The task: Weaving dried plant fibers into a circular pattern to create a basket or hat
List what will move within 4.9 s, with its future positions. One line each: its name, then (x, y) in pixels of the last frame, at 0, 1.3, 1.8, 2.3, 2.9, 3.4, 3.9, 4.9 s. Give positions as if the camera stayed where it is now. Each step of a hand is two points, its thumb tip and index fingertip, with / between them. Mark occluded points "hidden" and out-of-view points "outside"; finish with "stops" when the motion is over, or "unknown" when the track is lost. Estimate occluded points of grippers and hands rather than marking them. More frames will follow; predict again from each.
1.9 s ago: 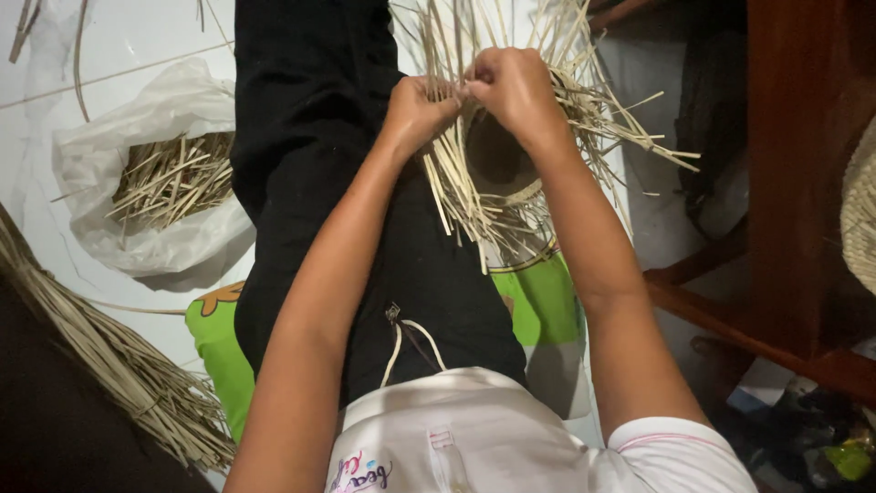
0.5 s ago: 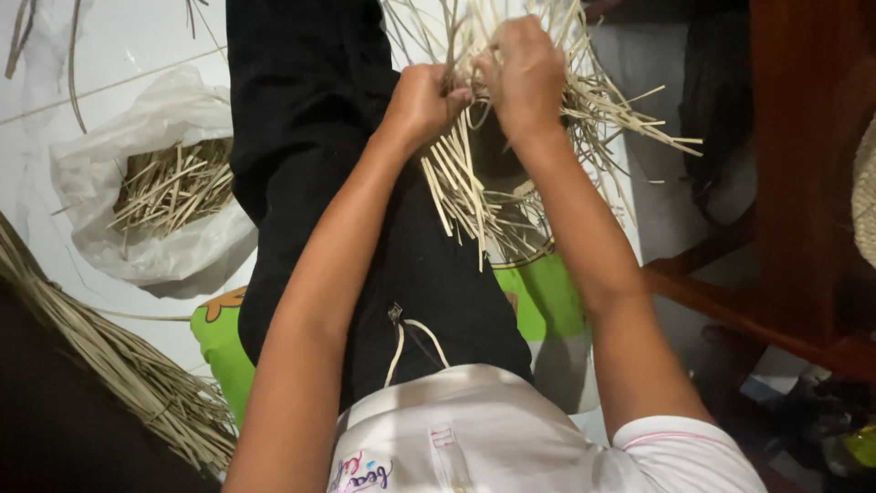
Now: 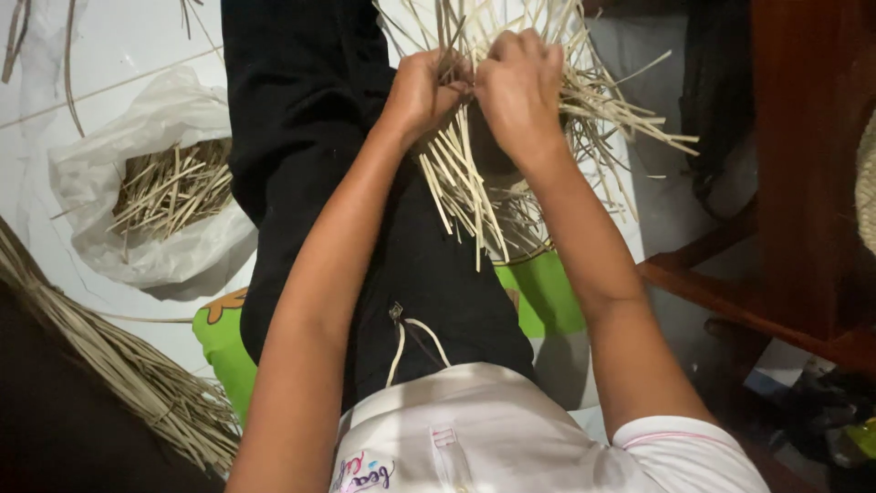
left hand: (459, 87)/(464, 83) (461, 92)/(456, 89) (464, 95)/(453, 96) (427, 63)/(413, 92) (398, 129)/(398, 126) (304, 111)/(307, 100) (392, 120)/(405, 102) (414, 110)/(415, 115)
right hand: (470, 88)/(485, 89) (569, 229)/(564, 235) (550, 177)/(537, 179) (499, 115)/(466, 109) (420, 120)/(422, 119) (438, 116)/(448, 127) (428, 122)/(437, 131) (448, 98)/(466, 89)

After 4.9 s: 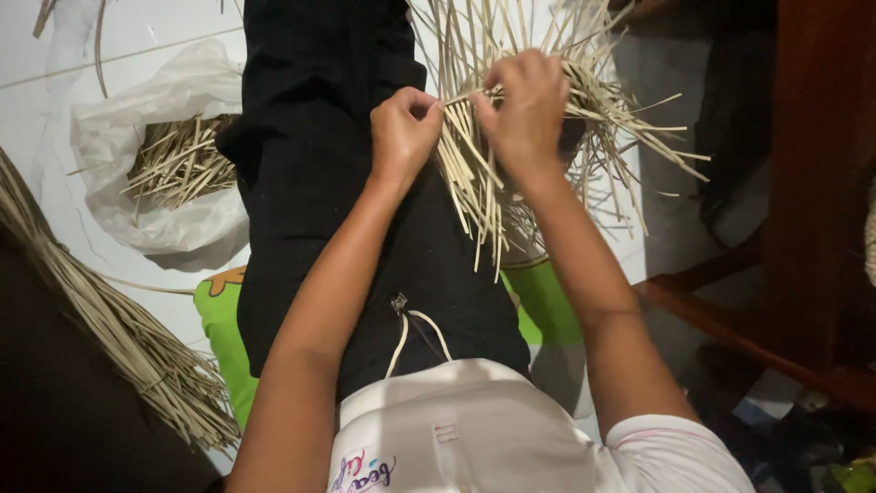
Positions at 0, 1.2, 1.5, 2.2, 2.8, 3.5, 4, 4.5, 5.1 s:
left hand: (437, 103)/(437, 109) (438, 109)/(449, 93) (446, 99)/(449, 98) (451, 98)/(449, 107) (453, 99)/(456, 98) (453, 99)/(449, 102) (449, 104)/(449, 105) (447, 97)/(443, 103) (454, 91)/(450, 102)
right hand: (472, 94)/(490, 88) (446, 84)/(449, 83) (448, 107)/(450, 106) (458, 72)/(463, 78) (486, 80)/(492, 67) (445, 111)/(451, 118) (155, 207)/(175, 194) (740, 95)/(776, 55) (459, 86)/(461, 89)

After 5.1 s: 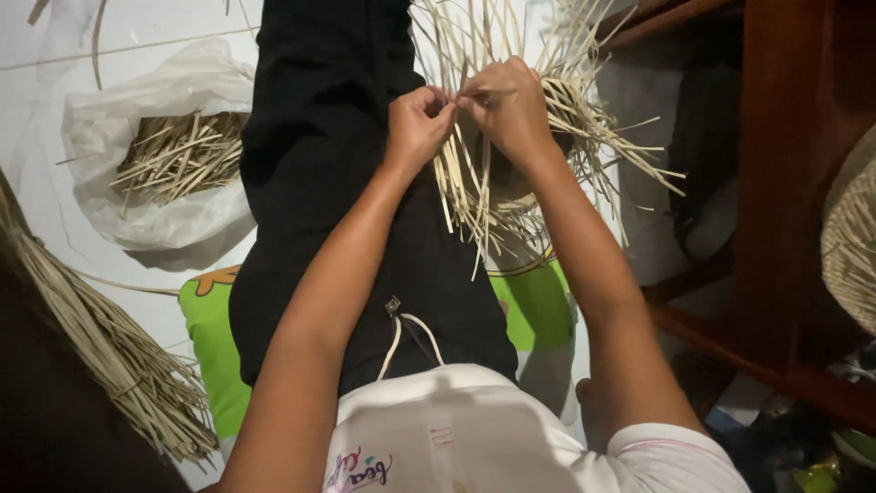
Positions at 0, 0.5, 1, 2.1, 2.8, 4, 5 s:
partly woven straw basket: (517, 148) (513, 146) (520, 144) (527, 138) (529, 140) (535, 149) (433, 191)
tied bundle of long dried fibers: (74, 318) (74, 318) (74, 318) (74, 318) (74, 318) (74, 318) (14, 233)
left hand: (455, 102)/(451, 112) (454, 105)/(454, 111) (461, 100)/(457, 109) (470, 92)/(478, 94) (474, 99)/(459, 109) (469, 102)/(456, 107) (38, 254)/(3, 247)
right hand: (462, 97)/(464, 100) (466, 106)/(458, 106) (467, 107)/(465, 106) (490, 110)/(493, 112) (513, 161)/(509, 154) (633, 194)/(618, 194) (231, 138)/(216, 124)

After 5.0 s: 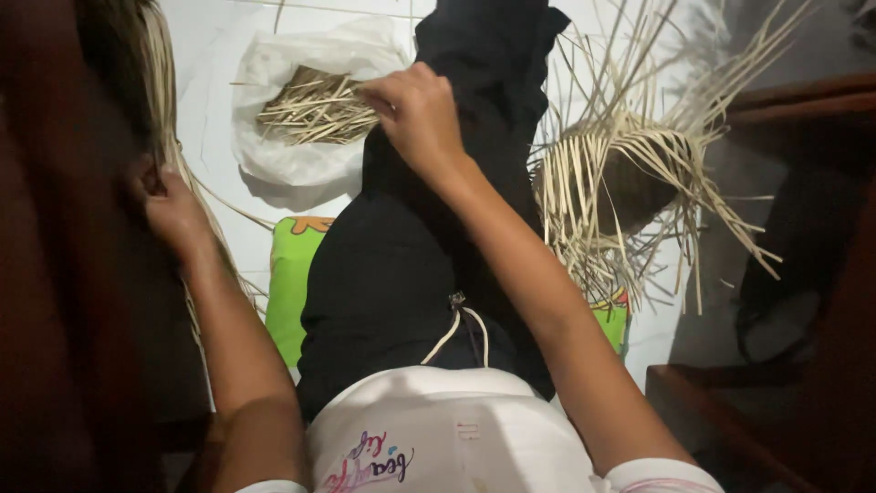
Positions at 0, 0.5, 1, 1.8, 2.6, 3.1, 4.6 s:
tied bundle of long dried fibers: (164, 144) (160, 166) (252, 158) (303, 161) (353, 189) (372, 197) (225, 212)
left hand: (168, 169)/(144, 155) (178, 194)/(161, 175) (256, 193)/(239, 164) (294, 204)/(282, 159) (363, 231)/(379, 201) (380, 239)/(391, 226) (351, 181)/(334, 151)
right hand: (369, 103)/(362, 87) (359, 90)/(348, 77) (414, 60)/(408, 39) (492, 60)/(484, 62) (520, 73)/(516, 67) (494, 125)/(493, 103) (640, 229)/(633, 199)

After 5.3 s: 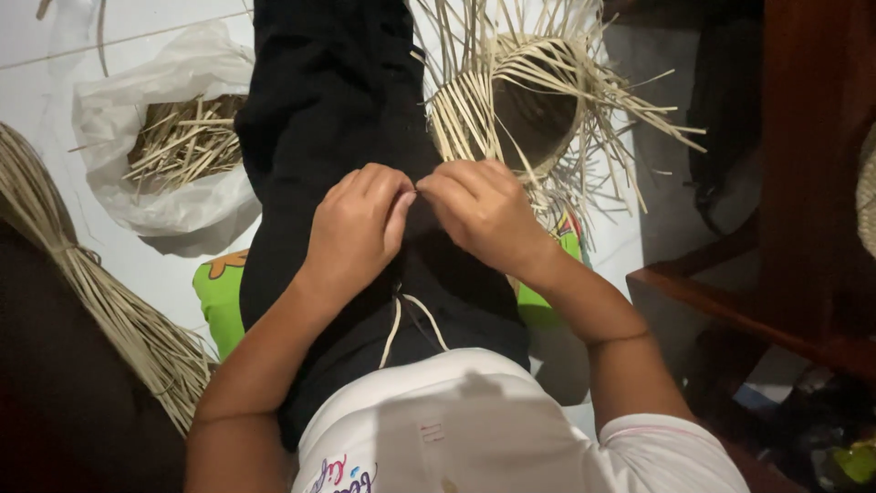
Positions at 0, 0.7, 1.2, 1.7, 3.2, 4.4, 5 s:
single long dried fiber strand: (418, 189) (513, 136) (458, 96) (433, 84) (453, 69) hidden hidden
left hand: (410, 195)/(408, 193) (405, 226)/(406, 234) (431, 96)/(427, 95) (376, 92)/(380, 88) (435, 78)/(439, 82) (439, 74)/(444, 72) (443, 72)/(445, 75)
right hand: (428, 193)/(420, 184) (642, 48)/(645, 35) (481, 97)/(477, 92) (484, 79)/(492, 76) (480, 72)/(485, 68) (447, 64)/(441, 64) (453, 57)/(449, 55)

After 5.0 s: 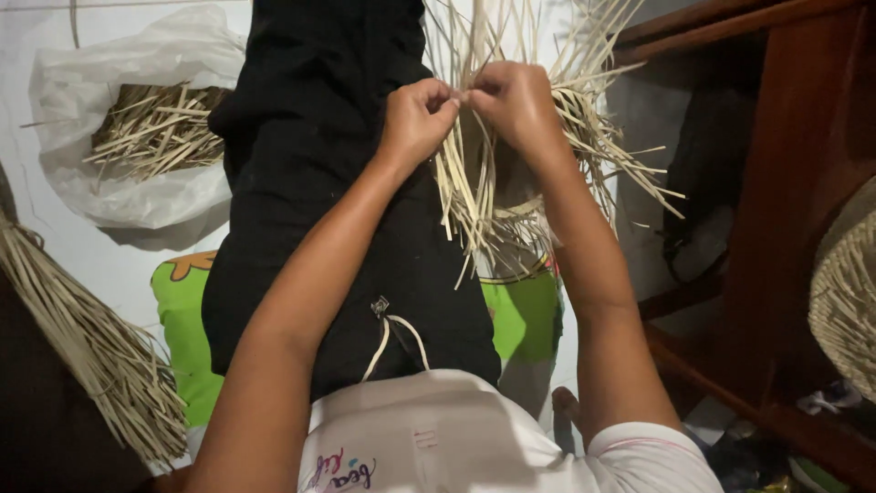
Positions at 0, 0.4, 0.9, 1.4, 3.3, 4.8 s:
left hand: (453, 102)/(454, 105) (462, 102)/(454, 115) (471, 94)/(460, 103) (469, 104)/(453, 114) (469, 104)/(442, 115) (489, 114)/(444, 118)
right hand: (467, 94)/(464, 91) (473, 82)/(475, 85) (482, 116)/(483, 123) (489, 149)/(483, 152) (280, 202)/(265, 147) (497, 111)/(506, 110)

